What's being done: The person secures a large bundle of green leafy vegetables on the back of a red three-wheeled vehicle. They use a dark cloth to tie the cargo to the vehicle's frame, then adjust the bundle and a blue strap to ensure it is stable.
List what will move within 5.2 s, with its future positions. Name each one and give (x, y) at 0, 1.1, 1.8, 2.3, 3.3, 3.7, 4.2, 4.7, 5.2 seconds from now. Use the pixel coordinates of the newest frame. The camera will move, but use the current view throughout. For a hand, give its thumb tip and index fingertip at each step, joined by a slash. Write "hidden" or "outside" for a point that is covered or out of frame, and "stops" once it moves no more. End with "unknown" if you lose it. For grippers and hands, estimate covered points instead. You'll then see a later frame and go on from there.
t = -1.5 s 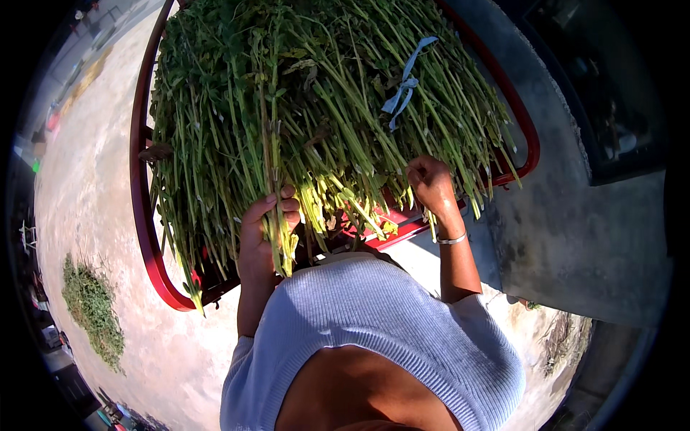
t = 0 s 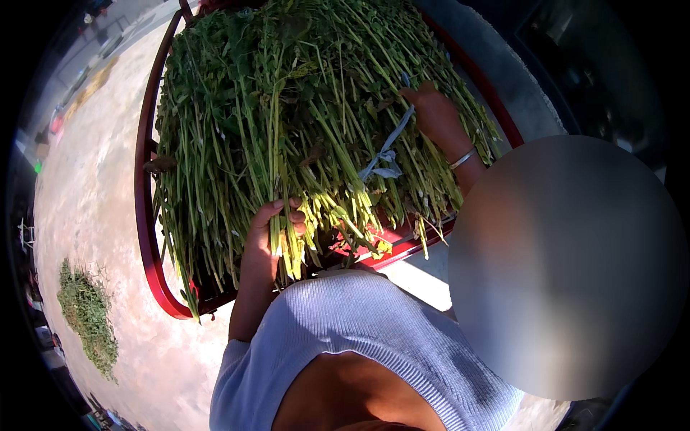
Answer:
light blue cloth strap: (388, 145) (397, 145) (369, 121) (292, 16) (380, 75) (403, 75) stops
bunch of green leafy stalks: (277, 140) (260, 137) (258, 145) (264, 138) (262, 136) (257, 136) (192, 120) (388, 59) (411, 69)
left hand: (277, 204)/(291, 204) (256, 215)/(272, 209) (259, 210)/(276, 208) (258, 219)/(276, 218) (253, 192)/(267, 183) (255, 179)/(271, 170) (211, 262)/(219, 185) (432, 118)/(431, 115) (436, 132)/(438, 138)
right hand: (418, 111)/(405, 95) (427, 90)/(417, 87) (397, 69)/(390, 72) outside (410, 67)/(405, 56) (270, 59)/(251, 79) outside/(188, 11) outside/(377, 11) (413, 81)/(411, 71)

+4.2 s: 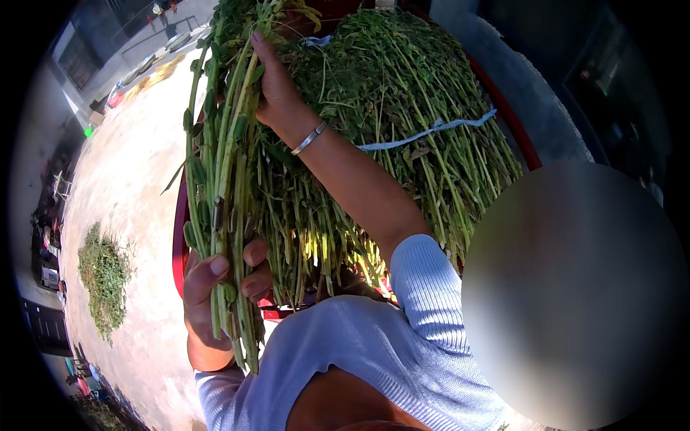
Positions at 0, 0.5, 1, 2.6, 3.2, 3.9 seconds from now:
bunch of green leafy stalks: (229, 151) (419, 109) (440, 121) (457, 182) (497, 160) (479, 115)
left hand: (220, 264)/(241, 209) (450, 172)/(451, 169) (458, 185)/(461, 191) (467, 240)/(468, 242) (488, 241)/(500, 219) (569, 160)/(564, 152)
right hand: (258, 36)/(237, 48) (416, 46)/(417, 58) (448, 131)/(448, 121) (499, 168)/(497, 158) (470, 110)/(463, 110) (443, 79)/(414, 88)

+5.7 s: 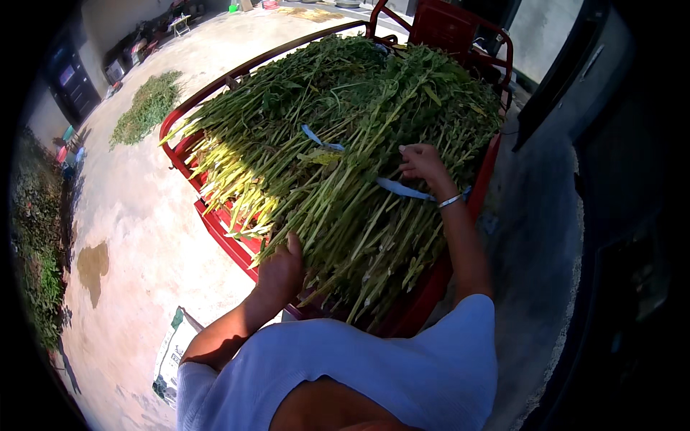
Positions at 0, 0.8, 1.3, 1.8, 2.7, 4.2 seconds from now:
bunch of green leafy stalks: (354, 170) (348, 190) (346, 194) (341, 186) (350, 186) (350, 186)
yellow leaf: (321, 158) (318, 127) (424, 41) (429, 313) hidden hidden
left hand: (296, 266)/(287, 231) (302, 258)/(306, 234) (299, 260)/(299, 232) (296, 266)/(288, 223) (228, 256)/(243, 237) (295, 47)/(299, 49)
right hand: (401, 144)/(402, 148) (344, 128)/(348, 127) (486, 82)/(474, 91) (473, 307)/(487, 287) (92, 307)/(68, 267) (166, 254)/(190, 253)

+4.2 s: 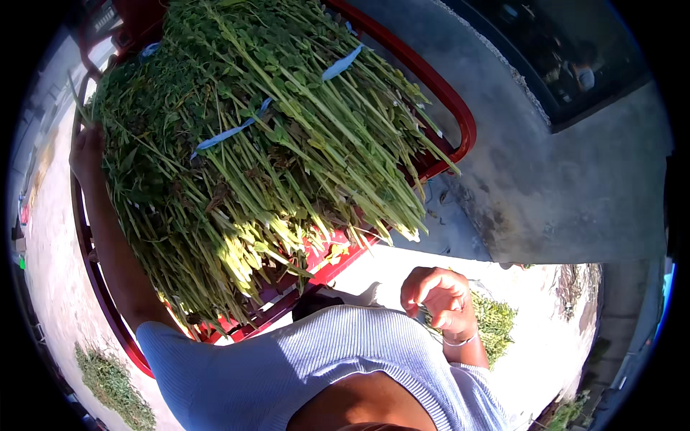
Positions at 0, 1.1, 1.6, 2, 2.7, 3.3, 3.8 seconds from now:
long green bean pod: (78, 99) (509, 154) (462, 70) (407, 16) outside outside hidden
left hand: (90, 128)/(94, 127) (502, 146)/(504, 145) (462, 66)/(460, 63) (406, 10)/(403, 9) outside outside outside
right hand: (439, 325)/(421, 299) (518, 154)/(516, 152) (473, 76)/(473, 78) (413, 17)/(414, 20) outside outside outside

